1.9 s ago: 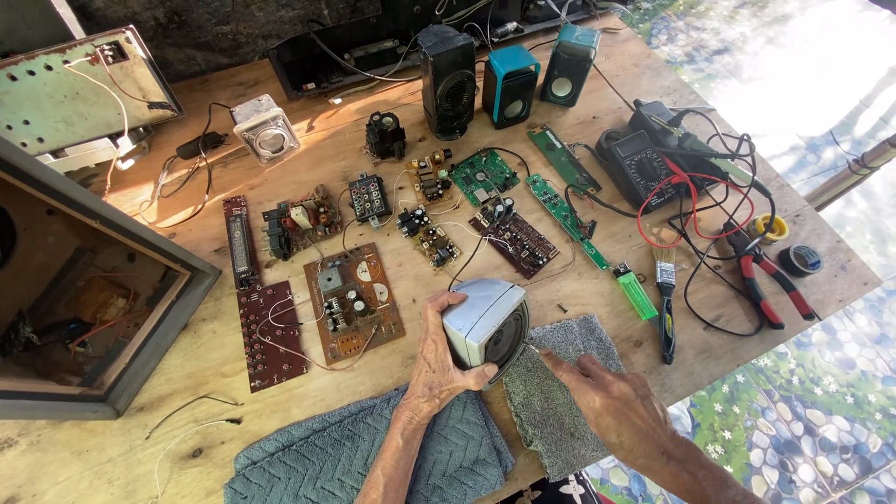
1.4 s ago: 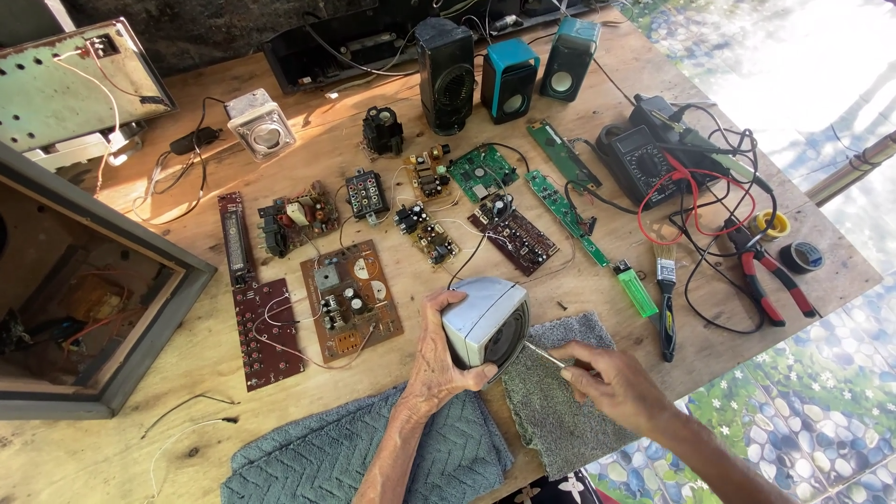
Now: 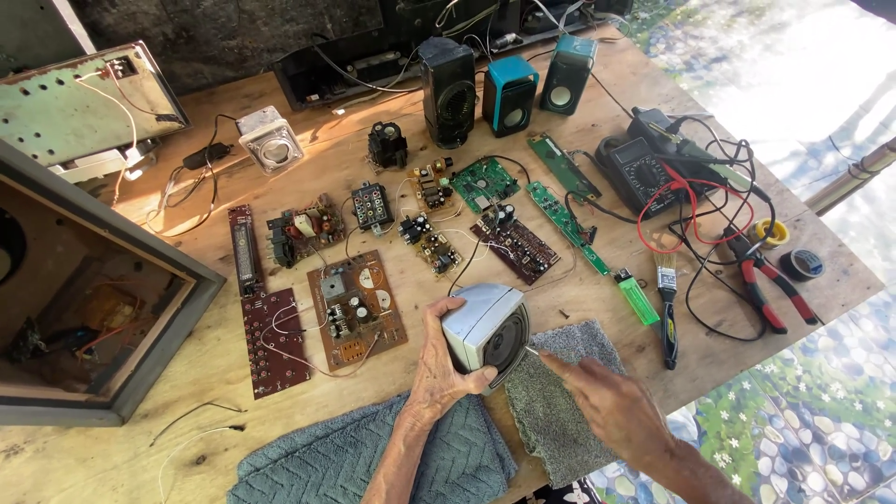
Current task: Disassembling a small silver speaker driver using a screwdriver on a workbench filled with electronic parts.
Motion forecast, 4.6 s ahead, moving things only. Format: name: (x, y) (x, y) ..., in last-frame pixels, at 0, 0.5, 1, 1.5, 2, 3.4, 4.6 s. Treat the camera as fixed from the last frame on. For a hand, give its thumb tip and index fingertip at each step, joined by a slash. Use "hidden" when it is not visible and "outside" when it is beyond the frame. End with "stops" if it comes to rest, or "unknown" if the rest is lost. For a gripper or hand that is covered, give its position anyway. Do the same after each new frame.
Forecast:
small silver speaker: (487, 329) (487, 328) (487, 330) (483, 325) (480, 324) (473, 322) (464, 331)
metal screwdriver: (557, 364) (558, 364) (560, 366) (575, 356) (543, 334) (584, 330) (530, 389)
left hand: (494, 371)/(459, 304) (494, 371)/(461, 305) (494, 371)/(461, 305) (487, 364)/(455, 301) (488, 363)/(453, 301) (462, 345)/(435, 296) (425, 352)/(434, 294)
right hand: (577, 385)/(548, 353) (590, 387)/(546, 354) (574, 387)/(549, 357) (557, 374)/(557, 350) (524, 345)/(536, 343) (581, 335)/(568, 314) (532, 396)/(514, 377)

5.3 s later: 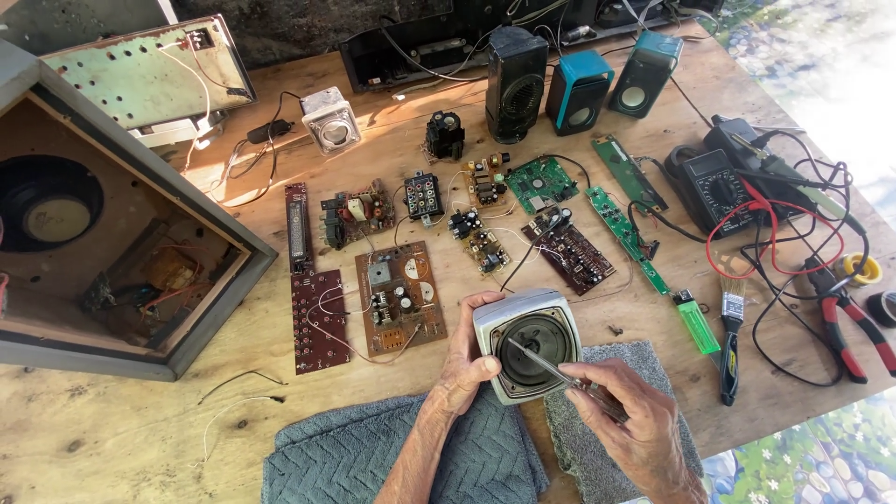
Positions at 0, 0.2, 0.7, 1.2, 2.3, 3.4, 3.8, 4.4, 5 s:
small silver speaker: (528, 346) (527, 343) (529, 345) (529, 345) (532, 335) (532, 316) (532, 314) (534, 336) (526, 338)
metal screwdriver: (568, 379) (568, 375) (570, 376) (579, 380) (581, 380) hidden hidden (563, 378) (585, 332)
left hand: (495, 364)/(498, 297) (497, 361)/(499, 297) (504, 364)/(499, 298) (513, 370)/(499, 298) (533, 382)/(504, 306) (535, 339)/(507, 294) (536, 339)/(507, 291) (534, 379)/(509, 309) (535, 378)/(506, 305)
right hand: (571, 394)/(563, 371) (569, 388)/(562, 367) (573, 390)/(566, 366) (580, 394)/(575, 372) (592, 393)/(580, 375) unknown

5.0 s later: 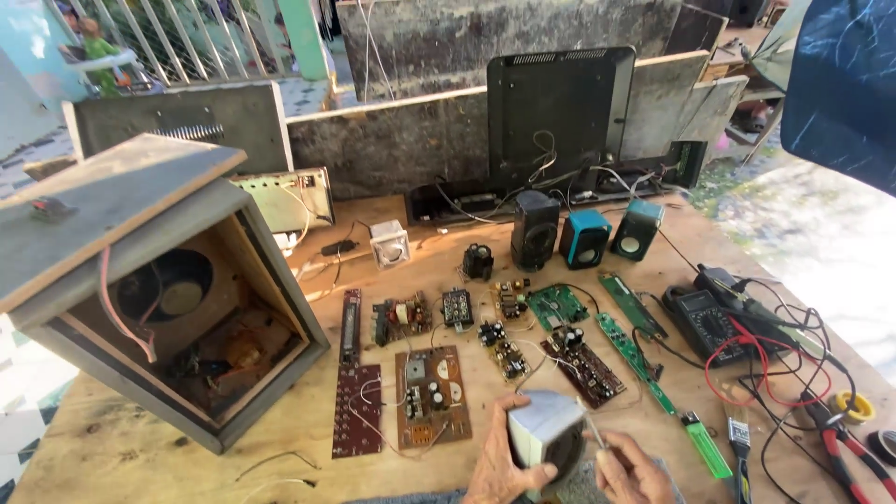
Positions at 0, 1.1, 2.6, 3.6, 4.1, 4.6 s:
small silver speaker: (547, 433) (543, 412) (547, 413) (547, 415) (553, 413) (561, 414)
metal screwdriver: (601, 441) (627, 248) (590, 453) (586, 449) (600, 481) (597, 490)
left hand: (556, 467)/(529, 404) (537, 424)/(520, 405) (539, 422)/(522, 380) (542, 427)/(522, 383) (560, 448)/(532, 387) (568, 455)/(540, 390)
right hand: (603, 452)/(587, 435) (624, 277)/(612, 252) (592, 464)/(580, 443) (585, 460)/(580, 429) (602, 492)/(585, 482) (600, 494)/(575, 490)

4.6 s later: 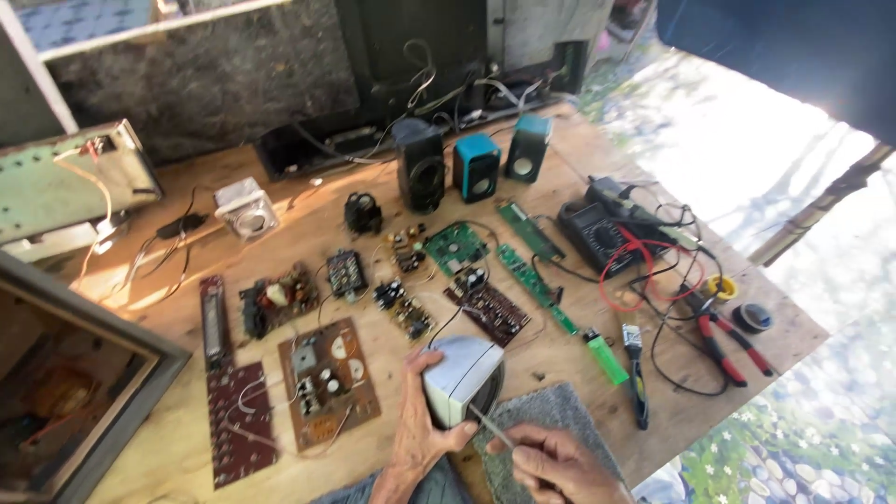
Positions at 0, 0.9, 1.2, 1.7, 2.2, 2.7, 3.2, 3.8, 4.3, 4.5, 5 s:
metal screwdriver: (510, 445) (515, 437) (509, 437) (512, 453) (503, 436) (508, 439) (507, 438) (501, 431) (512, 438) (510, 443) (520, 460)
right hand: (512, 450)/(489, 449) (519, 446)/(497, 436) (518, 460)/(509, 420) (508, 449)/(483, 451) (512, 457)/(504, 418) (511, 449)/(500, 420) (511, 445)/(492, 416) (528, 452)/(499, 412) (517, 453)/(502, 416) (512, 447)/(485, 430) (516, 440)/(486, 446)

